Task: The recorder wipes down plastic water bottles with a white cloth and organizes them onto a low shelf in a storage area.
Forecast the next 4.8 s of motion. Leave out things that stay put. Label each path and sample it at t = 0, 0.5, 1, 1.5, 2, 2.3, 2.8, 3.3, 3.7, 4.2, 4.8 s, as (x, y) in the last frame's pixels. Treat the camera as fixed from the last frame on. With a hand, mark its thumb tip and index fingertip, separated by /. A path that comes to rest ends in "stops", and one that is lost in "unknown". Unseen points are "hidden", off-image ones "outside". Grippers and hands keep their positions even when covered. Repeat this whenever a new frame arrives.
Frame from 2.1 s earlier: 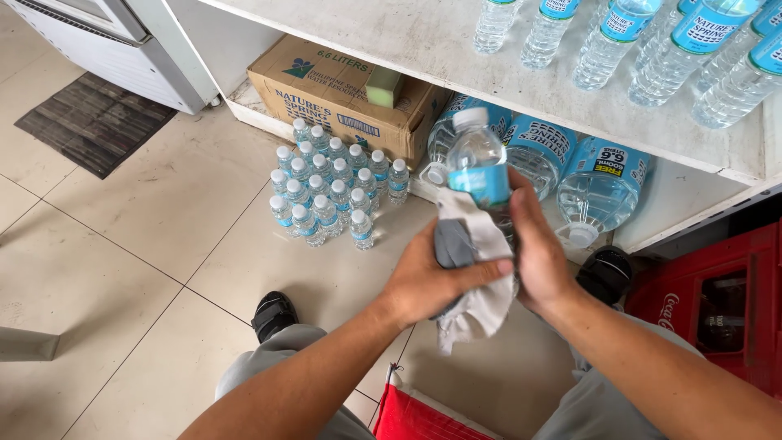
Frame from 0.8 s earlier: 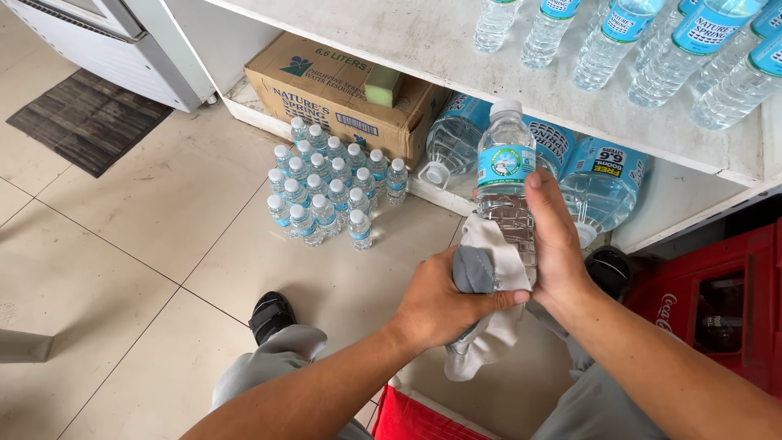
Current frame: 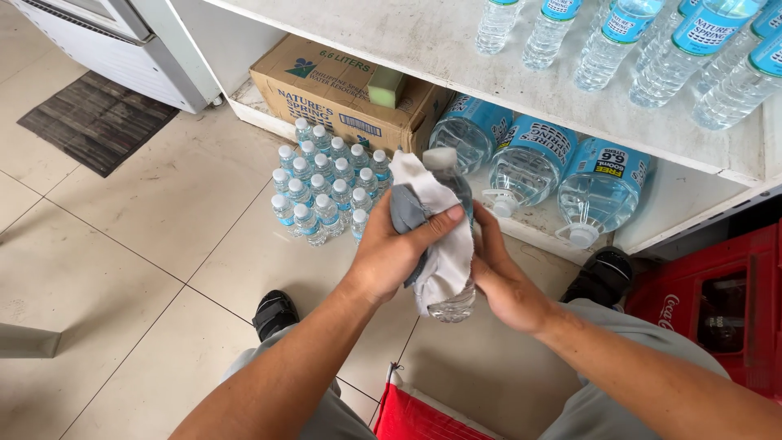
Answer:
small water bottle with blue label: (447, 235) (456, 228) (515, 182) (460, 216) (446, 237) (452, 231) (499, 189) (483, 198) (442, 240) (454, 226) (505, 191)
white and grey cloth: (429, 229) (416, 220) (485, 272) (452, 248) (409, 220) (408, 215) (493, 277) (468, 262) (416, 223) (408, 211) (488, 278)
left hand: (455, 212)/(444, 191) (431, 197)/(433, 193) (518, 290)/(499, 254) (474, 227)/(467, 208) (428, 191)/(427, 184) (417, 183)/(423, 178) (530, 286)/(493, 232) (493, 242)/(492, 228) (432, 193)/(436, 189) (419, 187)/(423, 183) (522, 291)/(496, 253)
right hand: (470, 251)/(467, 205) (483, 224)/(456, 209) (557, 174)/(517, 163) (497, 216)/(479, 187) (480, 223)/(451, 196) (486, 216)/(455, 196) (550, 172)/(500, 170) (518, 200)/(495, 173) (459, 251)/(458, 204) (485, 217)/(453, 199) (547, 175)/(502, 178)

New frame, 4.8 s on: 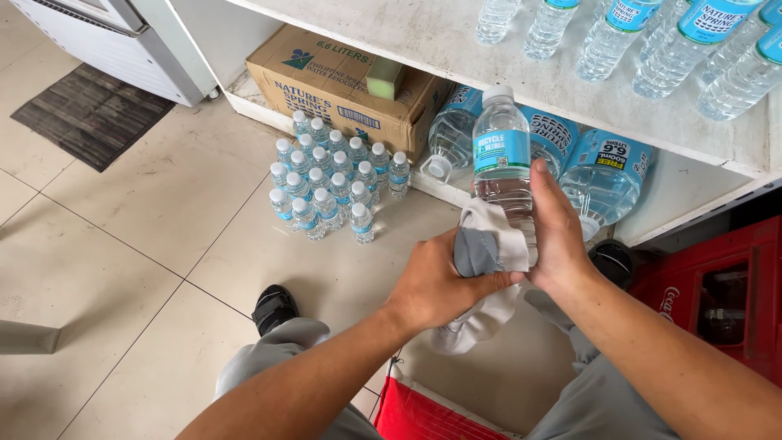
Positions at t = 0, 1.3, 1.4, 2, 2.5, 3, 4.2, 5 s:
small water bottle with blue label: (502, 181) (452, 214) (456, 203) (499, 177) (441, 221) (446, 224) (473, 195) (442, 239)
white and grey cloth: (484, 269) (408, 203) (429, 221) (485, 269) (419, 214) (398, 205) (465, 260) (397, 205)
left hand: (518, 282)/(492, 244) (418, 175)/(425, 171) (439, 191)/(444, 185) (514, 259)/(505, 236) (444, 190)/(440, 182) (407, 168)/(419, 167) (495, 255)/(486, 223) (410, 172)/(416, 170)
right hand: (544, 164)/(499, 169) (473, 212)/(455, 184) (483, 201)/(460, 180) (536, 162)/(479, 167) (468, 229)/(460, 189) (474, 218)/(453, 190) (512, 199)/(489, 172) (468, 238)/(447, 202)

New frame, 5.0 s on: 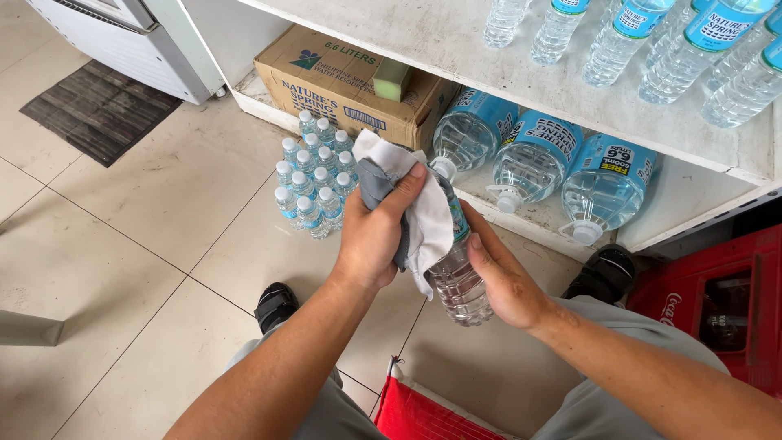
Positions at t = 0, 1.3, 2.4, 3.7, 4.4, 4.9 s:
small water bottle with blue label: (447, 240) (523, 196) (452, 243) (491, 192) (465, 213) (452, 239)
white and grey cloth: (404, 204) (510, 276) (413, 215) (492, 273) (451, 237) (402, 200)
left hand: (418, 172)/(424, 170) (538, 314)/(501, 241) (438, 188)/(433, 180) (520, 269)/(500, 246) (481, 220)/(475, 207) (422, 176)/(426, 174)
right hand: (474, 238)/(454, 203) (584, 157)/(539, 153) (464, 263)/(453, 200) (527, 176)/(485, 186) (498, 210)/(479, 185) (484, 221)/(450, 211)

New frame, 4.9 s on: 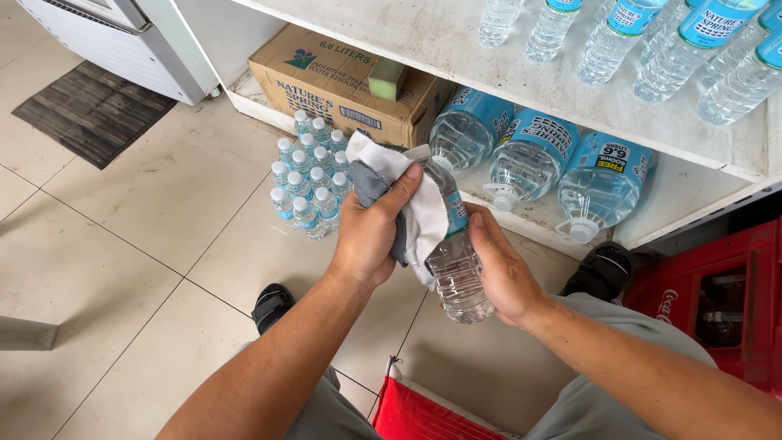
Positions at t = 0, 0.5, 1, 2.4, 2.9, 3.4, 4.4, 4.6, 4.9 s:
small water bottle with blue label: (447, 237) (491, 191) (512, 184) (440, 234) (480, 189) (519, 172) (448, 238) (452, 227) (487, 185)
white and grey cloth: (396, 199) (486, 268) (486, 275) (394, 206) (463, 240) (495, 256) (392, 200) (408, 208) (483, 260)
left hand: (416, 175)/(420, 173) (513, 257)/(497, 237) (520, 287)/(508, 254) (407, 179)/(411, 177) (490, 238)/(468, 209) (500, 281)/(480, 223) (412, 174)/(417, 172) (423, 183)/(427, 180) (506, 250)/(487, 224)
right hand: (479, 219)/(445, 210) (536, 179)/(487, 190) (534, 176)/(495, 165) (459, 233)/(437, 223) (517, 192)/(475, 188) (550, 165)/(502, 166) (464, 241)/(446, 203) (476, 223)/(457, 192) (520, 181)/(476, 185)

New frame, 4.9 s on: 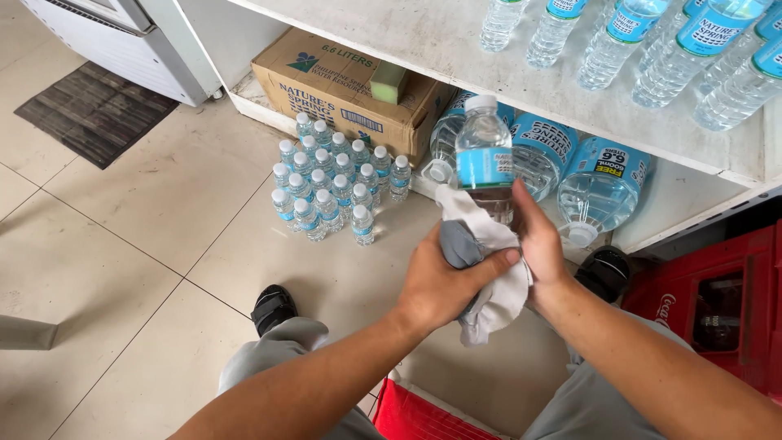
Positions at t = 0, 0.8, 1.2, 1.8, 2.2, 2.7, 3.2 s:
small water bottle with blue label: (486, 187) (455, 205) (462, 220) (460, 230) (505, 183) (504, 188) (517, 170)
white and grey cloth: (483, 260) (440, 226) (446, 232) (398, 192) (432, 206) (469, 228) (479, 246)
left hand: (505, 250)/(487, 225) (469, 213)/(455, 190) (481, 251)/(461, 186) (428, 183)/(431, 172) (449, 196)/(454, 179) (464, 246)/(472, 188) (495, 286)/(469, 195)
right hand: (520, 183)/(476, 187) (469, 250)/(471, 184) (446, 284)/(461, 197) (446, 280)/(452, 203) (523, 161)/(487, 167) (515, 175)/(480, 179) (492, 195)/(506, 171)

